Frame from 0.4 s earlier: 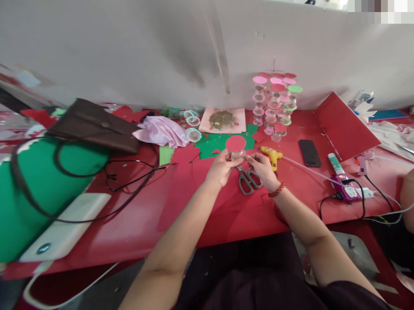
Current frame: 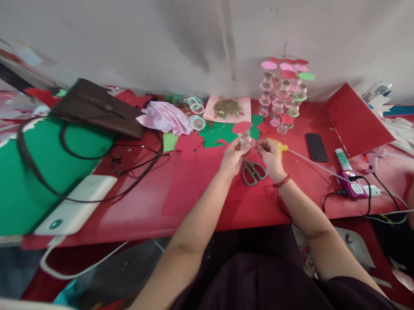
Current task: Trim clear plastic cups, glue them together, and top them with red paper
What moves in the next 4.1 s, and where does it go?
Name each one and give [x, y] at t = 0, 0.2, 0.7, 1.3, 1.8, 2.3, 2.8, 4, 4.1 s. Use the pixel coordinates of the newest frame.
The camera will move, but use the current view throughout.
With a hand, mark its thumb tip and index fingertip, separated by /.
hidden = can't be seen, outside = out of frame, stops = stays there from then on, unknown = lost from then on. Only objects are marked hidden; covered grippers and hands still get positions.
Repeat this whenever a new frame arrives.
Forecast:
clear cup assembly with red paper top: [244, 134] [233, 130] [235, 129] [252, 136] [254, 138] [256, 141] [251, 139] [255, 141] [257, 141]
left hand: [252, 146]/[246, 137] [243, 141]/[239, 133] [242, 141]/[238, 134] [243, 135]/[251, 138] [246, 142]/[249, 138] [240, 139]/[240, 139] [253, 150]/[251, 141] [256, 150]/[254, 143] [257, 152]/[256, 143]
right hand: [256, 145]/[258, 145] [254, 145]/[254, 146] [251, 148]/[251, 147] [250, 145]/[251, 140] [249, 149]/[251, 142] [246, 153]/[251, 143] [245, 153]/[248, 143] [248, 146]/[252, 145] [249, 145]/[252, 144]

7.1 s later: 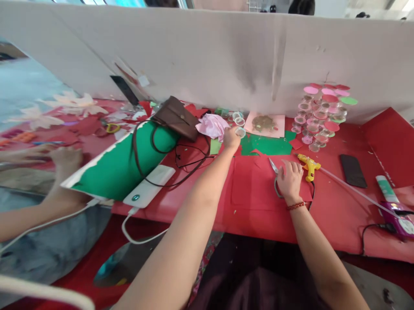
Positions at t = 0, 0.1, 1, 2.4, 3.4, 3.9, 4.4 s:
stack of clear plastic cups: [239, 133] [237, 133] [248, 161] [236, 136] stops
clear plastic cup: hidden hidden hidden [265, 156] [263, 154] [257, 154] [253, 151]
left hand: [236, 134]/[239, 129] [232, 134]/[236, 130] [248, 161]/[248, 157] [260, 157]/[257, 157] [266, 160]/[263, 145] [263, 159]/[257, 145] [244, 145]/[259, 146]
right hand: [281, 168]/[280, 161] [282, 168]/[280, 161] [251, 165]/[252, 156] [264, 157]/[265, 150] [266, 157]/[266, 149] [265, 155]/[269, 155] [263, 156]/[264, 157]

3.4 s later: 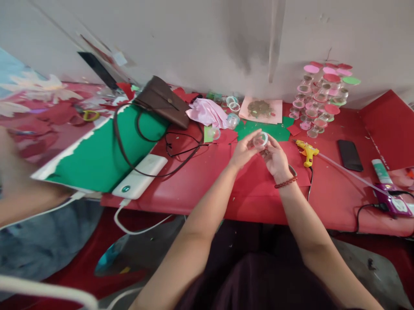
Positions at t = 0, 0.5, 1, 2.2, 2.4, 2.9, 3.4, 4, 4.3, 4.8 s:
clear plastic cup: [261, 140] [255, 139] [250, 138] [263, 143] [267, 146] [269, 150] stops
left hand: [265, 146]/[260, 131] [261, 145]/[254, 131] [240, 131]/[256, 132] [262, 142]/[262, 139] [266, 146]/[267, 143] [270, 153]/[266, 156] [268, 151]/[265, 156] [267, 153]/[263, 158] [265, 151]/[267, 153] [257, 143]/[258, 145]
right hand: [264, 143]/[264, 135] [264, 141]/[267, 142] [261, 142]/[263, 143] [267, 137]/[263, 137] [270, 137]/[268, 141] [273, 135]/[272, 147] [273, 136]/[271, 148] [271, 137]/[271, 149] [271, 138]/[273, 148] [268, 140]/[270, 146]

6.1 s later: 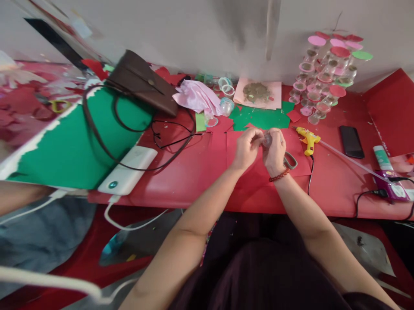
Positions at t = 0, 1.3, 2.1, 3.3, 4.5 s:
clear plastic cup: [267, 139] [276, 137] [270, 139] [269, 135] [265, 139]
left hand: [262, 137]/[261, 142] [271, 144]/[269, 151] [266, 137]/[265, 141] [265, 135]/[262, 134] [263, 135]/[263, 140]
right hand: [270, 127]/[271, 138] [279, 125]/[279, 135] [275, 127]/[274, 136] [270, 124]/[272, 126] [267, 127]/[269, 134]

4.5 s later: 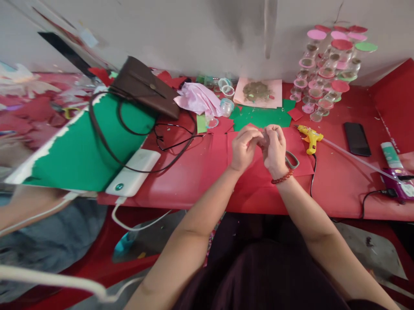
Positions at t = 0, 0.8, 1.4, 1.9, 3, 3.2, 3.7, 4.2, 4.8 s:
clear plastic cup: [265, 139] [268, 139] [271, 137] [268, 138] [273, 135] [272, 134] [260, 130] [255, 128] [247, 127]
left hand: [262, 134]/[263, 140] [266, 134]/[264, 138] [268, 137]/[265, 140] [267, 135]/[263, 140] [274, 146]/[268, 122] [272, 143]/[268, 121] [255, 127]/[257, 123] [242, 118]/[255, 123] [242, 122]/[246, 123]
right hand: [266, 126]/[269, 133] [271, 124]/[273, 131] [276, 123]/[277, 132] [273, 126]/[273, 135] [280, 123]/[276, 125] [279, 122]/[275, 125] [273, 123]/[266, 121] [258, 131]/[262, 123] [254, 131]/[259, 125]

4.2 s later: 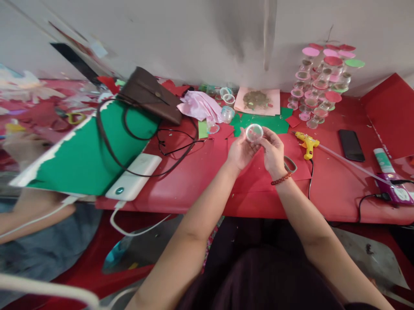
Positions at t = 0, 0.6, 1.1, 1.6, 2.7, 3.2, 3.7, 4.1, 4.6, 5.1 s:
clear plastic cup: [254, 134] [247, 133] [253, 137] [253, 140] [255, 141] [256, 142] [251, 139] [246, 138] [255, 138] [260, 136]
left hand: [242, 125]/[254, 129] [242, 128]/[246, 129] [248, 133]/[249, 129] [249, 126]/[252, 131] [249, 133]/[255, 138] [252, 137]/[256, 139] [238, 126]/[251, 135] [236, 123]/[251, 135] [243, 125]/[247, 136] [254, 137]/[257, 142]
right hand: [258, 137]/[261, 129] [254, 137]/[258, 131] [259, 135]/[260, 134] [260, 137]/[261, 137] [259, 138]/[260, 140] [261, 138]/[262, 141] [265, 136]/[263, 139] [262, 134]/[258, 131] [246, 144]/[247, 128] [258, 135]/[256, 127]

